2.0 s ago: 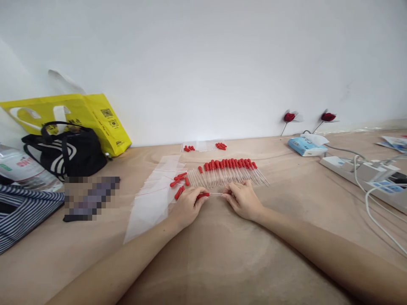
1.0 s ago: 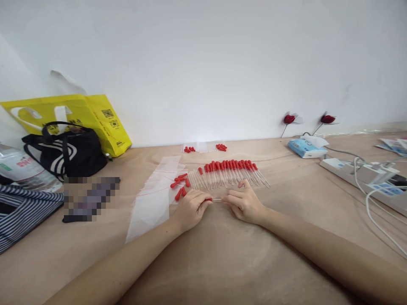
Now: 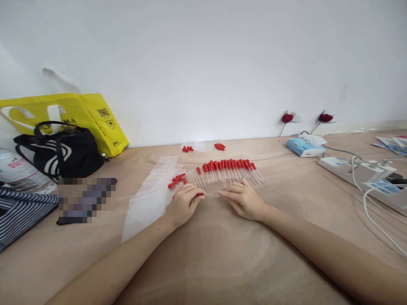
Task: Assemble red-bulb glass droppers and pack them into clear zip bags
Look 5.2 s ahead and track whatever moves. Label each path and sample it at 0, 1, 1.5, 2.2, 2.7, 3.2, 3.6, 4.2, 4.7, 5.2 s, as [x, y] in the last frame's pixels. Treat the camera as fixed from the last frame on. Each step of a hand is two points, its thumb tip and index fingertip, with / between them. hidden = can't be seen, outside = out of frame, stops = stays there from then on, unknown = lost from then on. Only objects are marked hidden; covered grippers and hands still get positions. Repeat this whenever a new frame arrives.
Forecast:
red rubber bulb: [200, 195] [201, 170] stops
clear glass dropper tube: [213, 195] [203, 180] stops
red rubber bulb: [177, 195] [180, 192] [201, 194] [237, 188] [234, 191] [218, 193] [218, 196] [218, 202] stops
clear glass dropper tube: hidden hidden hidden hidden [193, 174] [207, 195] [208, 196] [209, 202] stops
left hand: [204, 195]/[205, 196] [181, 196]/[182, 188] [205, 198]/[201, 184] [195, 174]/[187, 176] [194, 172]/[188, 176] [200, 195]/[202, 194] [201, 197]/[205, 196] [202, 201]/[208, 202] stops
right hand: [226, 198]/[218, 195] [204, 184]/[207, 189] [204, 190]/[203, 192] [234, 190]/[233, 188] [229, 194]/[229, 190] [218, 196]/[214, 194] [217, 200]/[212, 197] [216, 206]/[213, 205] stops

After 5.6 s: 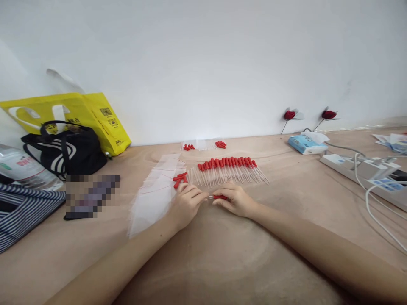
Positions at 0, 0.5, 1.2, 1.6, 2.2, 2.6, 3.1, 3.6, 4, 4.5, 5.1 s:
red rubber bulb: [219, 197] [202, 168] stops
clear glass dropper tube: [209, 197] [194, 179] [203, 178] stops
red rubber bulb: hidden hidden hidden hidden [190, 181] [190, 186] [188, 184] [223, 190] [230, 196] [224, 191] [224, 196]
clear glass dropper tube: hidden hidden hidden hidden hidden [195, 185] [192, 205] [201, 199] [210, 195] [212, 194] [214, 196]
left hand: [206, 198]/[209, 198] [198, 177]/[200, 179] [195, 174]/[192, 175] [193, 185]/[187, 189] [188, 185]/[185, 190] [189, 190]/[187, 195] [180, 210]/[177, 215] [193, 203]/[192, 202] [205, 195]/[203, 197] [205, 194]/[210, 194] [208, 196]/[215, 197]
right hand: [215, 203]/[213, 199] [228, 188]/[224, 175] [227, 192]/[222, 189] [227, 192]/[223, 191] [226, 192]/[222, 191] [199, 180]/[199, 180] [186, 185]/[193, 188] [227, 193]/[231, 197] [232, 196]/[224, 197] [225, 195]/[221, 191] [222, 198]/[222, 200]

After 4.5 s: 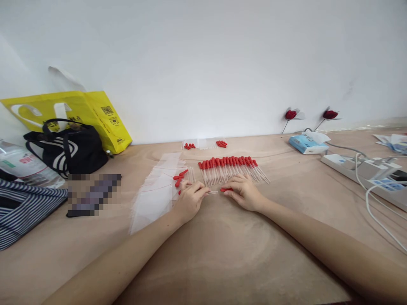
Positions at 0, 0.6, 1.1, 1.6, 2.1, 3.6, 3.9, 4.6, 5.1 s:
red rubber bulb: [225, 190] [224, 194] [225, 196] [223, 195] [224, 193] [197, 165] stops
clear glass dropper tube: [212, 192] [214, 194] [215, 196] [213, 196] [214, 194] [192, 174] [199, 177] stops
left hand: [205, 192]/[210, 193] [208, 194]/[215, 195] [209, 195]/[214, 197] [208, 196]/[215, 197] [206, 194]/[211, 195] [196, 170]/[194, 170] [191, 184]/[186, 171] [198, 176]/[200, 172] [197, 170]/[196, 172]
right hand: [225, 193]/[222, 190] [222, 197]/[222, 198] [220, 200]/[221, 199] [217, 198]/[218, 198] [218, 199]/[219, 194] [231, 186]/[227, 178] [230, 187]/[226, 179] [231, 186]/[227, 179] [228, 191]/[228, 185]

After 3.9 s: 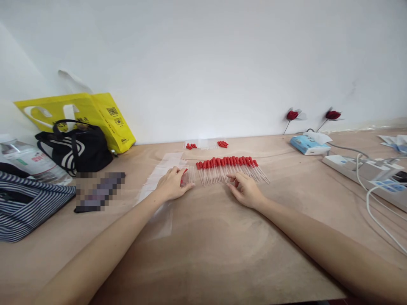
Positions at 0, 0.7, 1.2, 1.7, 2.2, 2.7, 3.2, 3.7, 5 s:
red rubber bulb: hidden hidden hidden [184, 168] [211, 188] [209, 184] [234, 178] [225, 187] [221, 196]
clear glass dropper tube: hidden hidden hidden hidden hidden [188, 167] [204, 184] [210, 191] [211, 196]
left hand: [192, 183]/[187, 171] [199, 175]/[201, 172] [198, 170]/[197, 171] [185, 167]/[182, 171] [189, 171]/[185, 172] [189, 170]/[183, 176] [198, 188]/[202, 187] [202, 193]/[205, 193] [203, 195]/[208, 198]
right hand: [230, 186]/[226, 179] [231, 186]/[227, 179] [228, 190]/[228, 184] [225, 191]/[224, 186] [222, 193]/[220, 188] [206, 188]/[208, 187] [230, 182]/[227, 176] [223, 191]/[219, 186] [218, 199]/[216, 198]

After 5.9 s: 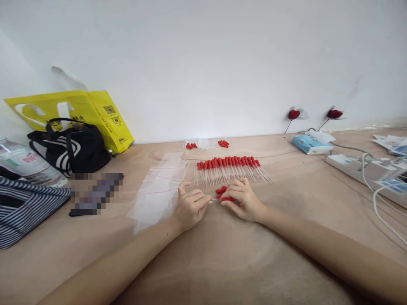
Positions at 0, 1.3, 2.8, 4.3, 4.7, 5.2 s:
red rubber bulb: [226, 200] [204, 161] [200, 165] stops
clear glass dropper tube: [216, 200] [195, 172] [200, 176] stops
clear glass dropper tube: hidden hidden [194, 172] [215, 191] stops
left hand: [211, 200]/[212, 203] [195, 173]/[197, 176] [195, 173]/[193, 175] [210, 193]/[212, 194] [210, 192]/[212, 192] [210, 193]/[215, 193]
right hand: [222, 203]/[222, 202] [232, 187]/[232, 175] [229, 191]/[231, 191] [229, 194]/[230, 192] [228, 193]/[223, 187] [227, 194]/[222, 193]

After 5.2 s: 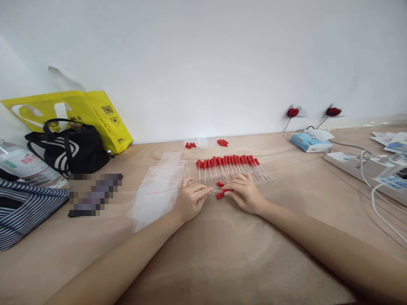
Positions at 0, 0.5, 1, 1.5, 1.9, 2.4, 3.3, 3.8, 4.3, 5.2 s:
red rubber bulb: [226, 191] [226, 193] [226, 192] [211, 172] [193, 163] stops
clear glass dropper tube: [216, 191] [216, 193] [215, 192] [200, 175] [194, 176] stops
red rubber bulb: [221, 184] [221, 184] [221, 184] [221, 184] [221, 184] [224, 186] [232, 176] [231, 183] [230, 186] [225, 196]
clear glass dropper tube: hidden hidden hidden hidden hidden hidden [189, 162] [213, 182] [215, 186] [215, 195]
left hand: [208, 192]/[214, 192] [210, 194]/[215, 194] [210, 194]/[216, 194] [196, 178]/[199, 177] [194, 173]/[193, 176] [194, 172]/[192, 175] [187, 170]/[186, 174] [203, 187]/[206, 187] [204, 189]/[210, 189] [213, 194]/[212, 197]
right hand: [226, 193]/[221, 192] [222, 195]/[222, 195] [220, 195]/[221, 194] [226, 191]/[225, 175] [234, 182]/[231, 180] [230, 185]/[227, 185] [231, 179]/[231, 179] [230, 184]/[226, 182] [227, 187]/[222, 185] [223, 198]/[220, 195]

